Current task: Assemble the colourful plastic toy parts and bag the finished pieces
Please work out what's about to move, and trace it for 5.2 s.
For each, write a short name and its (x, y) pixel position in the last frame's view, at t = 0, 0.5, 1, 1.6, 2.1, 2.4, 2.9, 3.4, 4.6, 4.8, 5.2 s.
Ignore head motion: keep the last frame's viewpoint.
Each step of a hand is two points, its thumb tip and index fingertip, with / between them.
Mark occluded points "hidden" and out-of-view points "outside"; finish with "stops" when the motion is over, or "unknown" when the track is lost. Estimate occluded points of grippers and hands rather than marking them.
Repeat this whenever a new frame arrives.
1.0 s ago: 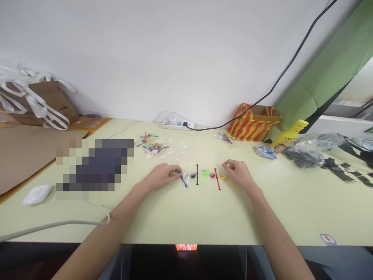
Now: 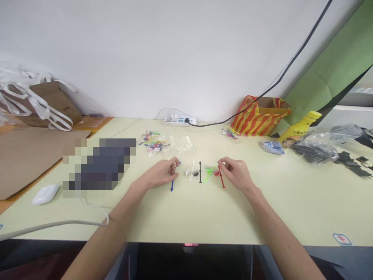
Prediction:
blue plastic arrow: (173, 182) (178, 171) (178, 173) (179, 174) (179, 171) (181, 172) (206, 174) (214, 173) (206, 171) stops
blue round spinner base: (180, 165) (181, 162) (181, 162) (181, 162) (181, 162) (181, 162) (181, 162) (182, 162) (202, 172) stops
left hand: (176, 174)/(178, 169) (174, 172)/(175, 170) (167, 176)/(172, 176) (175, 173)/(172, 176) (177, 167)/(172, 172) (175, 173)/(171, 175) (196, 178)/(193, 179) (185, 164)/(184, 156) (199, 173)/(198, 176) (199, 175)/(198, 178) (199, 181)/(198, 176)
right hand: (220, 163)/(220, 167) (217, 165)/(217, 169) (216, 165)/(216, 169) (217, 166)/(215, 169) (216, 166)/(214, 170) (216, 166)/(215, 169) (199, 184)/(200, 176) (210, 169)/(207, 172) (205, 176)/(207, 179) (204, 176)/(206, 179) (203, 178)/(206, 180)

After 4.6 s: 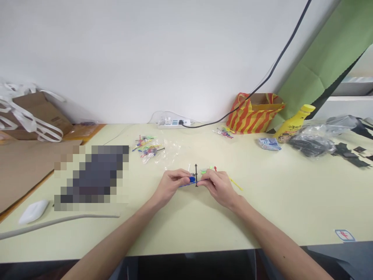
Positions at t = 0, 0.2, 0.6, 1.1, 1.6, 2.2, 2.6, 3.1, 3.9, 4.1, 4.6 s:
blue plastic arrow: (189, 184) (187, 189) (186, 188) (192, 189) (181, 179) (169, 179) (161, 192) stops
blue round spinner base: (192, 180) (192, 182) (190, 183) (190, 186) (181, 173) (170, 177) (163, 186) stops
white plastic arrow: (189, 168) (189, 168) (189, 168) (189, 168) (189, 168) (189, 168) (189, 168) (189, 168) (189, 168) (189, 168) (182, 187)
white round spinner base: (183, 178) (183, 178) (183, 178) (183, 178) (183, 178) (183, 178) (183, 178) (183, 178) (183, 178) (183, 179) (172, 166)
left hand: (192, 179)/(192, 181) (192, 181)/(192, 183) (192, 187)/(192, 182) (191, 188)/(192, 184) (184, 173)/(183, 171) (178, 174)/(176, 171) (176, 170)/(177, 172) (183, 176)/(187, 172) (178, 175)/(182, 169) (186, 188)/(190, 180) (175, 171)/(172, 164)
right hand: (198, 182)/(201, 184) (198, 182)/(201, 184) (196, 184)/(200, 185) (195, 186)/(199, 187) (198, 179)/(198, 172) (200, 176)/(198, 178) (195, 180)/(192, 177) (195, 184)/(193, 184) (197, 178)/(197, 179) (194, 173)/(193, 176) (190, 173)/(189, 177)

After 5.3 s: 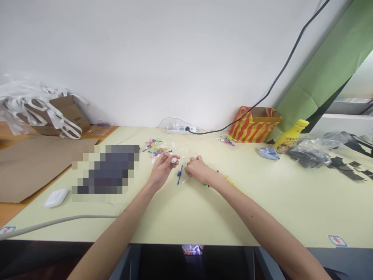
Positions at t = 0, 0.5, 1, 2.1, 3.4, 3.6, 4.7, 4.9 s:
white plastic arrow: (186, 180) (191, 171) (190, 178) (192, 183) (188, 176) (188, 173) hidden hidden
white round spinner base: (174, 160) (181, 162) (194, 172) (195, 176) (188, 170) stops
black round spinner base: hidden hidden hidden hidden (206, 179) (202, 178) (195, 170) (195, 170)
left hand: (174, 156)/(170, 160) (179, 159)/(181, 159) (192, 171)/(192, 171) (193, 178)/(193, 176) (190, 173)/(192, 171) (195, 179)/(199, 167) (194, 174)/(197, 169) (194, 174)/(199, 168)
right hand: (191, 173)/(191, 177) (201, 168)/(193, 171) (199, 172)/(193, 176) (197, 174)/(197, 178) (204, 182)/(209, 183) (202, 177)/(204, 180) (203, 174)/(203, 175) (204, 173)/(204, 176)

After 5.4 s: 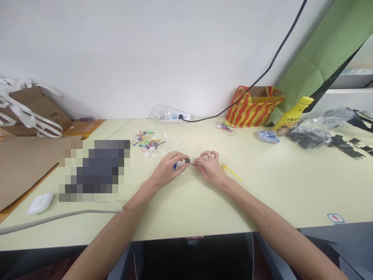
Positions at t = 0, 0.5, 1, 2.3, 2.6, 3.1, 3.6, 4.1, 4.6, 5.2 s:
black plastic arrow: (193, 165) (197, 158) (197, 161) (198, 163) (199, 165) (199, 165) (199, 160) (189, 164) (192, 162) (192, 162)
black round spinner base: (187, 161) (187, 159) (190, 161) (194, 164) (195, 166) (195, 166) (194, 161) (187, 162) stops
green round spinner base: hidden (208, 162) hidden hidden hidden hidden hidden (208, 161) (201, 165) (194, 168)
left hand: (187, 165)/(189, 160) (186, 164)/(189, 159) (190, 166)/(191, 160) (193, 169)/(193, 164) (194, 171)/(194, 165) (194, 172)/(195, 165) (193, 165)/(193, 160) (187, 164)/(189, 161) (193, 168)/(195, 158) (194, 172)/(194, 167)
right hand: (197, 165)/(195, 169) (198, 160)/(198, 159) (196, 164)/(197, 163) (197, 165)/(198, 163) (199, 167)/(200, 167) (198, 168)/(199, 169) (200, 159)/(203, 163) (205, 166)/(208, 164) (201, 169)/(201, 163) (208, 160)/(210, 163)

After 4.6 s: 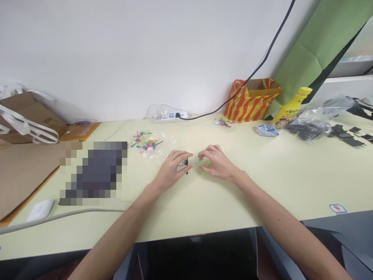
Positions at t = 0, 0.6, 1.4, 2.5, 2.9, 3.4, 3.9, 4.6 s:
green plastic arrow: (205, 171) (208, 165) (202, 169) (192, 169) (191, 170) (193, 173) (199, 164) (199, 168)
green round spinner base: (200, 163) (193, 167) (192, 163) (195, 167) (194, 164) (195, 168) (196, 160) (198, 163)
left hand: (191, 166)/(194, 156) (193, 170)/(193, 165) (191, 168)/(192, 163) (194, 169)/(196, 165) (193, 166)/(195, 163) (195, 169)/(196, 166) (196, 163)/(196, 158) (197, 167)/(200, 162)
right hand: (200, 167)/(200, 161) (206, 158)/(209, 160) (207, 163)/(206, 168) (196, 165)/(196, 167) (197, 166)/(198, 168) (196, 166)/(198, 168) (206, 151)/(207, 148) (213, 165)/(215, 163)

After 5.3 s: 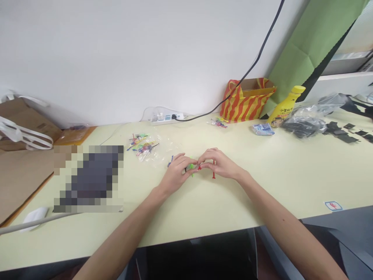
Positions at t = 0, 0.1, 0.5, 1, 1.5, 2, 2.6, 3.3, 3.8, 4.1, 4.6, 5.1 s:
red plastic arrow: (214, 170) (214, 170) (214, 170) (211, 170) (207, 170) (196, 168) (194, 173) (194, 170) (204, 165) (199, 166) stops
yellow round spinner base: hidden hidden hidden hidden hidden hidden hidden hidden (224, 164) (222, 163) (209, 168) (203, 171)
left hand: (198, 170)/(198, 165) (198, 170)/(197, 167) (195, 167)/(195, 170) (195, 168)/(194, 166) (196, 169)/(197, 163) (193, 168)/(196, 163) (197, 169)/(198, 164) (197, 168)/(198, 164) (202, 168)/(204, 163) (199, 168)/(203, 165) (204, 175)/(206, 162) (202, 176)/(206, 170)
right hand: (200, 165)/(198, 167) (199, 165)/(198, 166) (204, 161)/(205, 161) (213, 167)/(213, 169) (209, 166)/(209, 169) (204, 165)/(203, 168) (199, 167)/(201, 166) (199, 164)/(202, 166) (214, 145)/(218, 150) (221, 165)/(225, 161) (212, 169)/(211, 161) (222, 164)/(224, 162)

